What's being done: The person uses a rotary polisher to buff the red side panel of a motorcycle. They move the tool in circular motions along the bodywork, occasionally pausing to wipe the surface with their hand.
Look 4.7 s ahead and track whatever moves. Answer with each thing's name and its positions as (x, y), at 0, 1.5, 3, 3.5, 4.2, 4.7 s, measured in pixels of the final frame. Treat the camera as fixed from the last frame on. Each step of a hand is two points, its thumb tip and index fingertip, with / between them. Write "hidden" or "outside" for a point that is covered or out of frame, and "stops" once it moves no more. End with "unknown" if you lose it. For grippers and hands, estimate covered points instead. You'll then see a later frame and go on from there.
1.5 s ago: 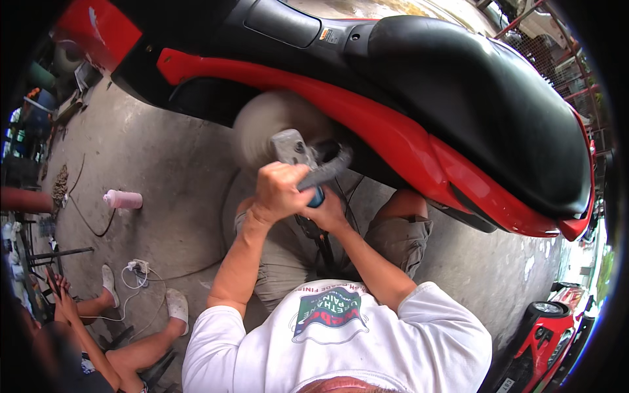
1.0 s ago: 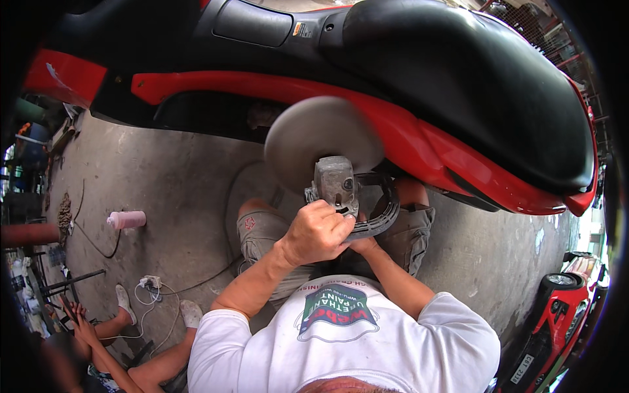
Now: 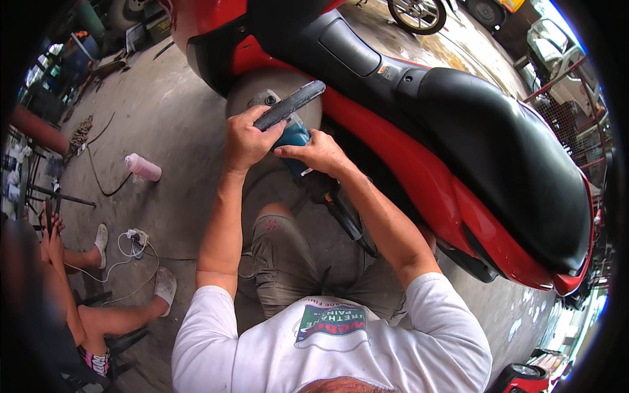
teal rotary polisher with round pad: (282, 126) (289, 109) (312, 152) (339, 181) (335, 175) (297, 136)
left hand: (280, 121)/(276, 113) (268, 111)/(261, 108) (320, 165)/(320, 151) (348, 210)/(350, 198) (346, 201)/(346, 190) (315, 150)/(314, 137)
right hand: (277, 154)/(302, 150) (281, 147)/(316, 139) (304, 179)/(314, 163) (331, 217)/(336, 205) (325, 208)/(331, 195) (295, 167)/(296, 156)

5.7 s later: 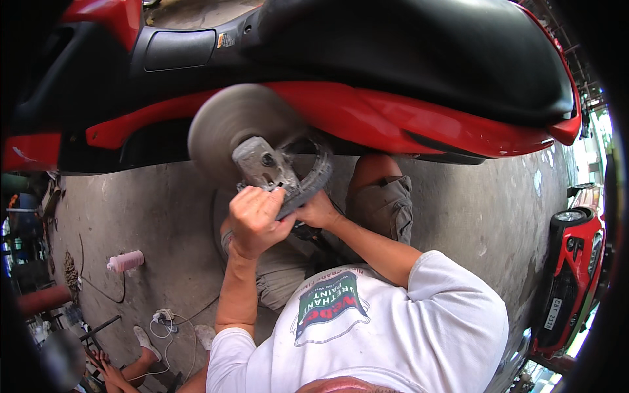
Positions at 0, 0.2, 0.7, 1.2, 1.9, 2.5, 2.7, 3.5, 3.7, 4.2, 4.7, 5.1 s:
teal rotary polisher with round pad: (267, 169) (263, 175) (263, 181) (281, 176) (281, 219) (290, 229) (296, 234) (366, 275) (361, 268) (357, 265) (340, 272) (358, 268)
left hand: (286, 209)/(282, 193) (279, 204)/(276, 191) (279, 217)/(272, 200) (297, 239)/(278, 237) (240, 302)/(239, 303) (153, 191)/(139, 187) (163, 133)/(157, 136) (322, 166)/(320, 134) (349, 145)/(357, 105) (459, 111)/(478, 101) (210, 142)/(198, 114) (178, 124)/(184, 131)
right hand: (282, 213)/(282, 188) (294, 239)/(295, 210) (305, 257)/(303, 233) (311, 202)/(303, 187) (292, 269)/(283, 232) (292, 274)/(286, 238) (291, 277)/(289, 242) (321, 305)/(341, 278) (319, 294)/(347, 273) (320, 285)/(348, 265) (330, 308)/(334, 280) (352, 312)/(348, 283)

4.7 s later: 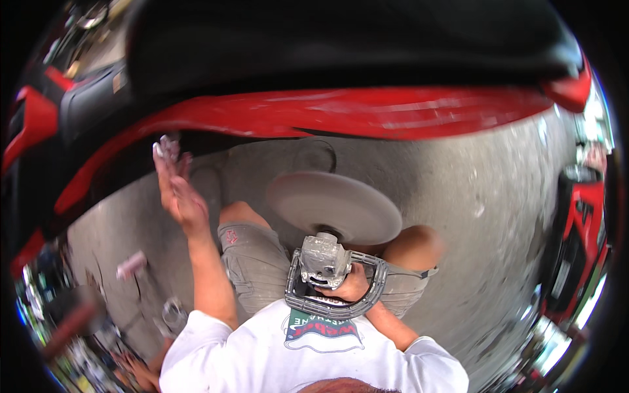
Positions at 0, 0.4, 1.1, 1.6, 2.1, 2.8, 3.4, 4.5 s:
teal rotary polisher with round pad: (324, 255) (340, 252) (327, 257) (376, 227) (469, 183) (419, 203) (455, 192) (380, 176)
left hand: (171, 181)/(156, 147) (150, 139)/(159, 138) (344, 296)/(320, 279) (391, 232)/(357, 222) (505, 193)/(474, 179) (441, 217)/(412, 199) (488, 210)/(462, 192) (395, 177)/(376, 168)
right hand: (317, 290)/(319, 263) (335, 294)/(331, 267) (351, 301)/(348, 257) (451, 267)/(449, 228) (512, 226)/(505, 200) (480, 239)/(472, 214) (508, 228)/(495, 214) (399, 225)/(386, 193)

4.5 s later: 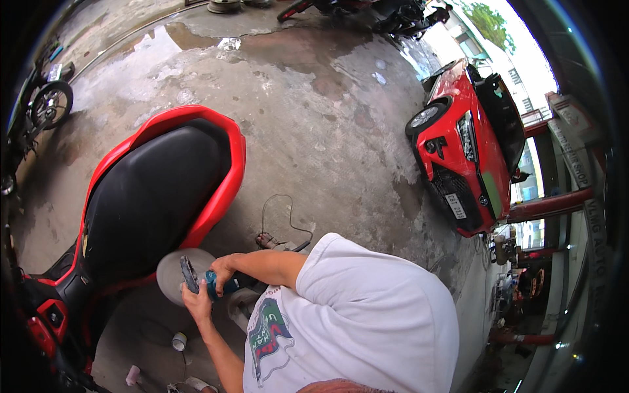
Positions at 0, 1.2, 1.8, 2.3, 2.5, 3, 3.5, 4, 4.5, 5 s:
teal rotary polisher with round pad: (200, 280) (205, 273) (218, 263) (230, 251) (246, 227) (229, 246) (250, 195) (237, 214) (251, 192) (256, 206)
left hand: (201, 280)/(193, 279) (212, 273)/(205, 275) (231, 261)/(223, 261) (245, 240)/(235, 244) (269, 220)/(259, 223) (237, 236)/(232, 245) (268, 182)/(260, 189) (238, 206)/(230, 213) (268, 178)/(257, 185) (279, 189)/(272, 199)
right hand: (222, 296)/(216, 280) (235, 279)/(222, 259) (253, 262)/(239, 243) (264, 247)/(244, 233) (283, 221)/(263, 207) (258, 233)/(246, 224) (277, 174)/(255, 177) (255, 200)/(246, 198) (283, 170)/(265, 169) (290, 189)/(264, 188)

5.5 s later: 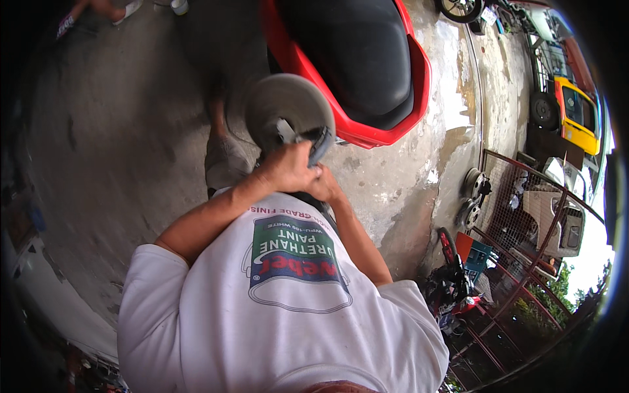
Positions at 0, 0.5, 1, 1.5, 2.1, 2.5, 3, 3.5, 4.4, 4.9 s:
teal rotary polisher with round pad: (292, 140) (263, 116) (310, 148) (282, 130) (318, 153) (343, 156) (337, 154) (273, 126) (245, 91) (249, 80)
left hand: (316, 170)/(306, 153) (277, 131)/(269, 120) (341, 192)/(331, 170) (283, 155)/(292, 138) (337, 177)/(335, 161) (368, 186)/(362, 168) (363, 195)/(358, 173) (295, 163)/(300, 137) (236, 110)/(251, 90) (239, 94)/(252, 81)
right hand: (292, 185)/(300, 163) (254, 158)/(266, 140) (303, 196)/(305, 174) (265, 163)/(272, 154) (308, 171)/(283, 164) (334, 174)/(308, 166) (326, 187)/(310, 171) (265, 160)/(261, 148) (235, 119)/(241, 114) (239, 106)/(246, 107)

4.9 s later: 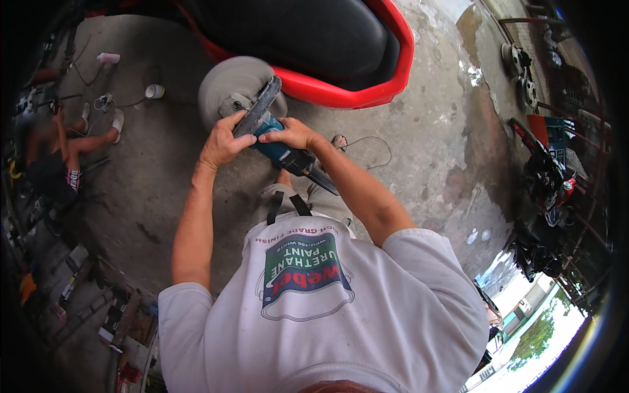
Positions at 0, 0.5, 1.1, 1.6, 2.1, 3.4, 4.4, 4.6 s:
teal rotary polisher with round pad: (254, 118) (308, 157) (321, 148) (266, 128) (350, 133) (398, 58) (392, 32) (365, 5)
left hand: (253, 138)/(256, 120) (310, 184)/(309, 164) (336, 187)/(339, 167) (267, 155)/(265, 133) (369, 166)/(377, 131) (420, 61)/(428, 31) (398, 29)/(415, 9) outside
right hand: (263, 141)/(270, 133) (320, 182)/(321, 165) (344, 180)/(337, 163) (282, 158)/(291, 134) (360, 172)/(355, 151) (418, 90)/(389, 97) (398, 57)/(371, 76) (367, 27)/(350, 46)

